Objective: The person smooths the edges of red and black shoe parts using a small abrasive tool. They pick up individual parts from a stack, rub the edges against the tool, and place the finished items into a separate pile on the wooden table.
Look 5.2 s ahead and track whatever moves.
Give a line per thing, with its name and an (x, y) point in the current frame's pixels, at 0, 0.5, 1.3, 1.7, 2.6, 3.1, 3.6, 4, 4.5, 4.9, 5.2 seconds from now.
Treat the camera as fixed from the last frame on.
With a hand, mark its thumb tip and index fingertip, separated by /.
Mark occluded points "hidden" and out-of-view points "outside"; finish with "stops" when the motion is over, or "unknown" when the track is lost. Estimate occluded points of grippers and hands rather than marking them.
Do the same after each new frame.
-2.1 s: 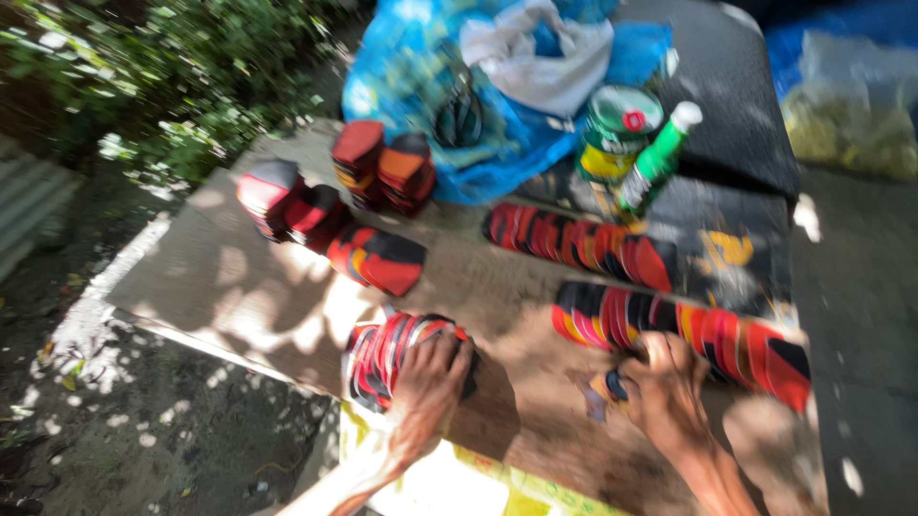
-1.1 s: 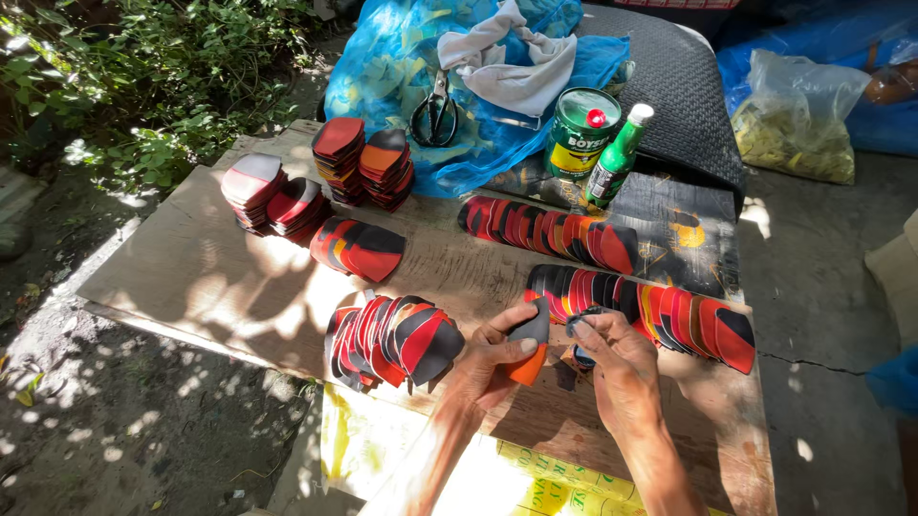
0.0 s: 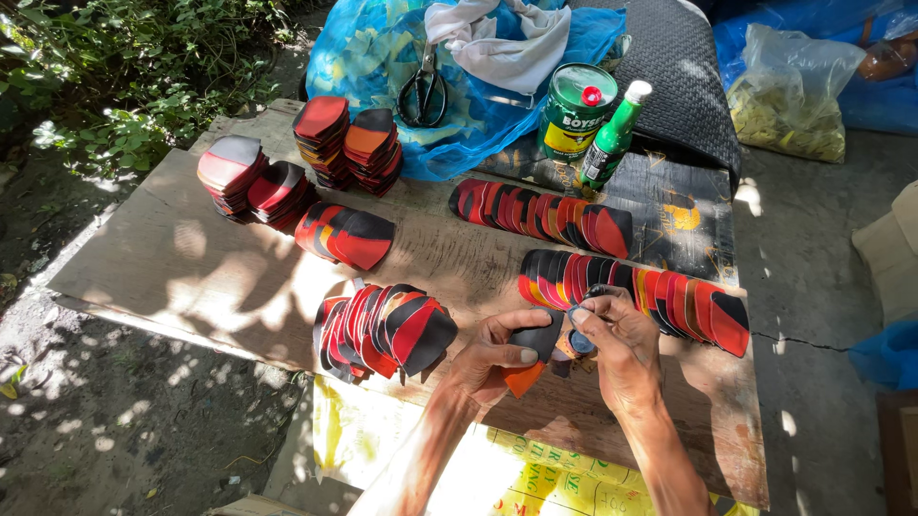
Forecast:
black and orange shoe piece: (532, 350) (535, 338) (544, 311) (544, 306) (532, 292) (528, 289) (521, 285) (525, 284) (525, 283) (522, 284) (530, 293)
small dark abrasive tool: (582, 308) (576, 317) (577, 310) (577, 307) (562, 301) (554, 314) (574, 298) (562, 299) (561, 305) (557, 309) (561, 300)
left hand: (530, 358)/(544, 320) (535, 344)/(550, 307) (545, 330)/(550, 280) (547, 321)/(549, 273) (535, 308)/(538, 261) (529, 305)/(532, 262) (524, 300)/(522, 258) (534, 305)/(527, 258) (529, 302)/(526, 258) (526, 298)/(524, 257) (531, 312)/(536, 264)
right hand: (581, 317)/(583, 313) (574, 325)/(576, 321) (579, 316)/(577, 313) (578, 318)/(576, 315) (560, 307)/(561, 306) (548, 322)/(556, 318) (578, 301)/(577, 296) (565, 298)/(558, 295) (564, 309)/(559, 308) (559, 315)/(556, 311) (561, 303)/(561, 302)

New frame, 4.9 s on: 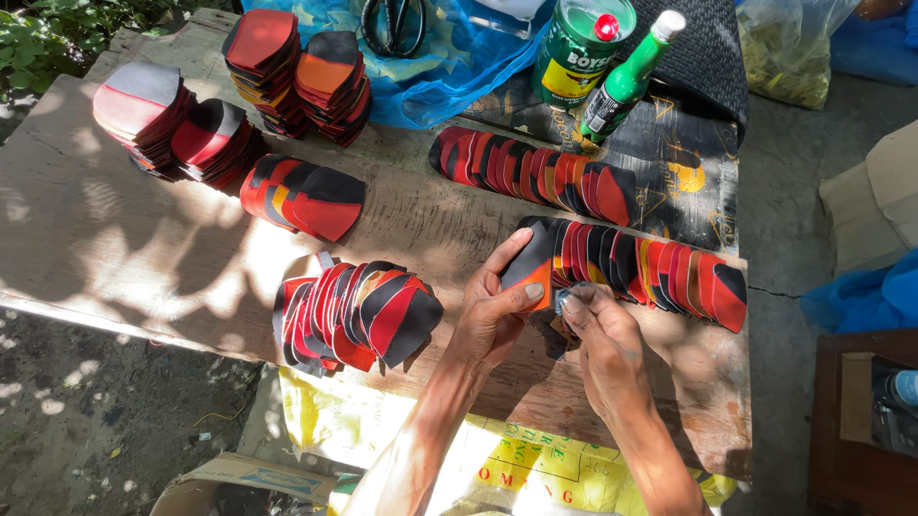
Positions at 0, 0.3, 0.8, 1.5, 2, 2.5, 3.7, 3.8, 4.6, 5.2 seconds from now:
black and orange shoe piece: (529, 268) (539, 281) (542, 308) (388, 202) (357, 202) (346, 204) stops
red and dark gray shoe piece: (406, 322) (406, 322) (406, 322) (406, 322) (406, 322) (415, 321) (532, 336) (538, 336) stops
small dark abrasive tool: (567, 298) (573, 289) (585, 277) (587, 292) (579, 295) (602, 321) (597, 317) (592, 313) (590, 306) (582, 313)
left hand: (535, 288)/(530, 233) (542, 307)/(544, 242) (541, 341)/(558, 271) (385, 225)/(390, 175) (350, 227)/(361, 189) (414, 321)/(424, 274) (538, 343)/(545, 298) (543, 342)/(551, 300) (550, 342)/(559, 302) (549, 337)/(557, 298)
right hand: (570, 306)/(564, 299) (574, 294)/(572, 290) (590, 276)/(583, 274) (590, 299)/(592, 292) (583, 301)/(583, 297) (599, 326)/(599, 309) (590, 325)/(595, 320) (594, 323)/(593, 316) (591, 312)/(592, 308) (586, 321)/(586, 317)

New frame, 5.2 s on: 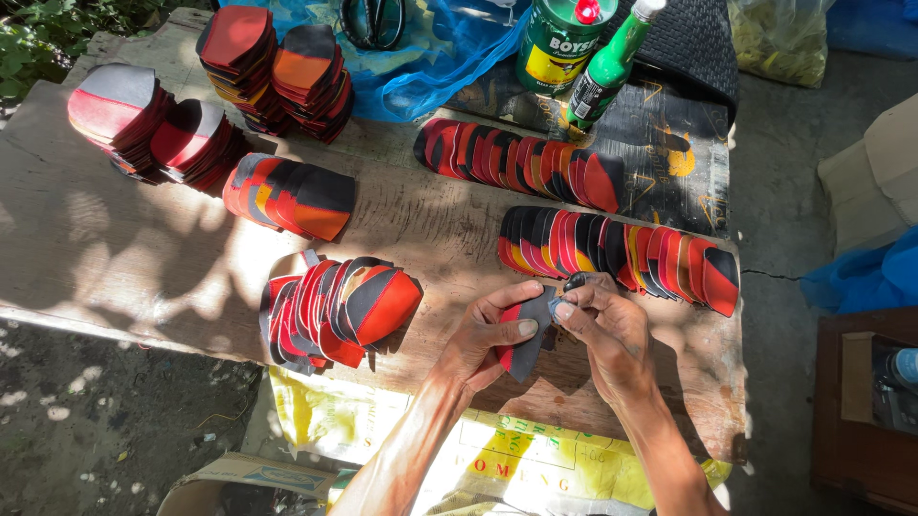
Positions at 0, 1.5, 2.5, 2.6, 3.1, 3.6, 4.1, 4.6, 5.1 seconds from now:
red and dark gray shoe piece: (524, 333) (523, 301) (528, 280) (528, 281) (532, 286) (538, 304) (537, 317) (540, 325) (544, 326)
small dark abrasive tool: (561, 305) (555, 306) (557, 317) (557, 317) (562, 309) (569, 291) (577, 286) (592, 274) (591, 277)
left hand: (528, 330)/(537, 291) (529, 313)/(533, 257) (533, 300)/(531, 241) (533, 298)/(531, 241) (537, 306)/(537, 245) (539, 332)/(548, 259) (534, 341)/(552, 270) (532, 351)/(556, 278) (534, 353)/(558, 281)
right hand: (565, 313)/(565, 309) (557, 317)/(555, 314) (552, 323)/(552, 319) (551, 322)/(549, 318) (556, 316)/(559, 311) (569, 298)/(571, 295) (578, 292)/(579, 291) (596, 281)/(595, 282) (597, 284)/(598, 282)

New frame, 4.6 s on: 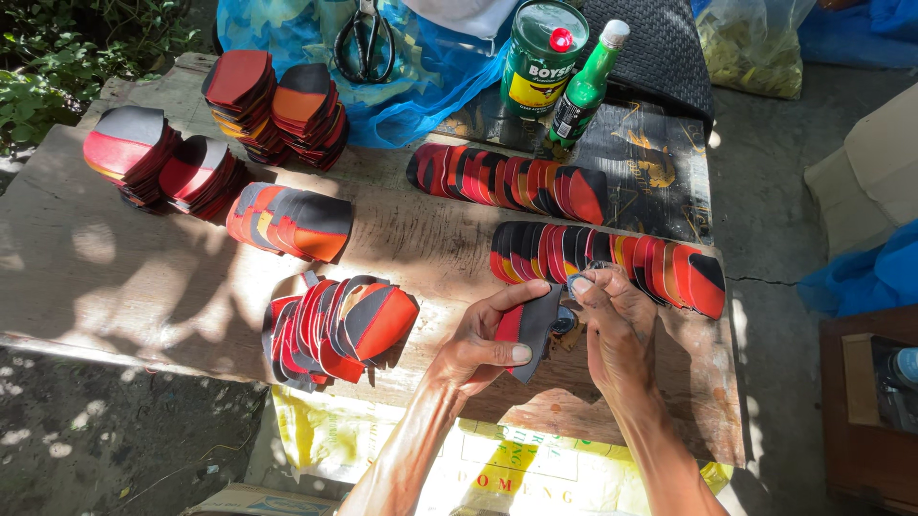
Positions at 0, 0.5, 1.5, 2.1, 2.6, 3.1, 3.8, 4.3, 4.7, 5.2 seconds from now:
red and dark gray shoe piece: (526, 331) (530, 331) (349, 221) (337, 234) stops
red-orange shoe piece with black corner: (382, 320) (382, 320) (382, 320) (397, 319) (415, 320) (504, 329) (521, 343) (525, 322) (527, 319) (533, 317)
small dark abrasive tool: (578, 282) (577, 285) (544, 311) (572, 320) (575, 318) (561, 306) (568, 300) (547, 323) (549, 313) (556, 306)
left hand: (523, 358)/(544, 288) (524, 359)/(546, 291) (344, 228)/(361, 199) (379, 336)/(391, 291) (414, 325)/(415, 294) (503, 330)/(508, 292) (512, 349)/(523, 306) (520, 329)/(526, 282) stops
right hand: (582, 289)/(581, 289) (584, 291)/(585, 289) (546, 318)/(543, 316) (578, 322)/(574, 315) (576, 320)/(575, 308) (564, 315)/(564, 309) (569, 307)/(566, 301) (549, 332)/(546, 326) (552, 318)/(547, 315) (561, 311)/(556, 308)

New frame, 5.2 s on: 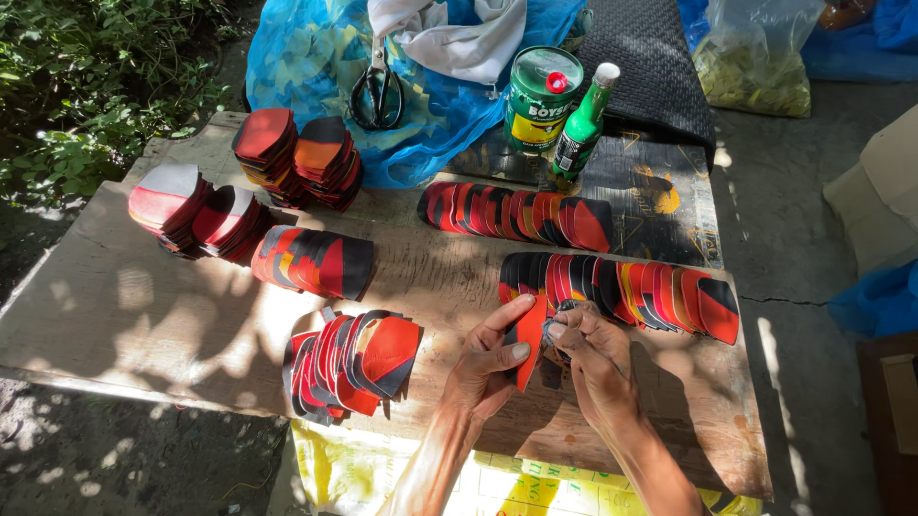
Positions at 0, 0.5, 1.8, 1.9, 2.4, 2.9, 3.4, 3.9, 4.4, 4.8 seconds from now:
red-orange shoe piece with black corner: (526, 337) (526, 328) (518, 307) (516, 306) (530, 321) (526, 325) (532, 345) (534, 342) (531, 314) (509, 302)
small dark abrasive tool: (554, 327) (552, 330) (549, 352) (553, 350) (557, 320) (553, 327) (570, 305) (568, 301) (554, 326) (542, 341)
left hand: (522, 349)/(529, 299) (527, 350)/(529, 290) (521, 334)/(517, 275) (519, 332)/(515, 273) (532, 351)/(532, 284) (520, 339)/(526, 290) (524, 362)/(539, 310) (523, 357)/(541, 306) (531, 339)/(533, 278) (515, 323)/(505, 270)
right hand: (558, 331)/(554, 328) (554, 337)/(555, 334) (542, 358)/(545, 350) (548, 359)/(550, 350) (561, 325)/(563, 322) (560, 334)/(558, 330) (578, 304)/(576, 304) (579, 306)/(576, 300) (558, 331)/(556, 325) (538, 349)/(539, 342)

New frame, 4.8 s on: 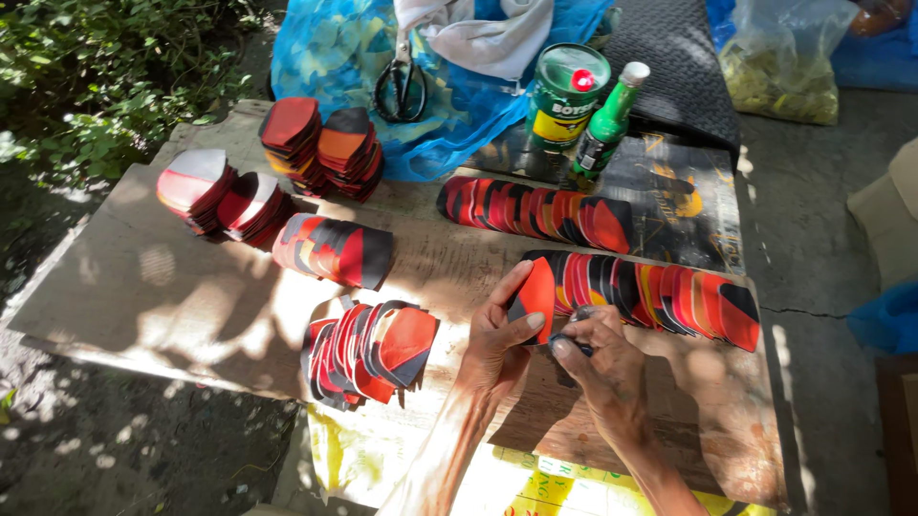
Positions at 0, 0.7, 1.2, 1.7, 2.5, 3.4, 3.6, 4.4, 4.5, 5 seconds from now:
red-orange shoe piece with black corner: (534, 300) (475, 273) (379, 261) stops
red and blue-gray shoe piece: (407, 345) (407, 345) (407, 345) (418, 341) (493, 350) (533, 356) (532, 354) (537, 349) (539, 343) (546, 320)
small dark abrasive tool: (565, 341) (549, 310) (513, 311) (587, 344) (590, 333) (579, 317) (569, 327) (581, 313) (575, 318) (572, 326)
left hand: (539, 321)/(529, 267) (474, 288)/(472, 237) (374, 275)/(383, 236) (405, 354)/(421, 316) (496, 354)/(496, 326) (536, 365)/(546, 320) (537, 362)/(545, 317) (542, 356)/(549, 311) (544, 349)/(551, 304) (546, 337)/(549, 282)
right hand: (561, 349)/(561, 342) (550, 317)/(550, 311) (511, 318)/(514, 318) (590, 343)/(583, 335) (592, 335)/(599, 325) (583, 321)/(582, 317) (569, 331)/(568, 325) (586, 319)/(584, 321) (578, 324)/(577, 327) (572, 334)/(572, 334)

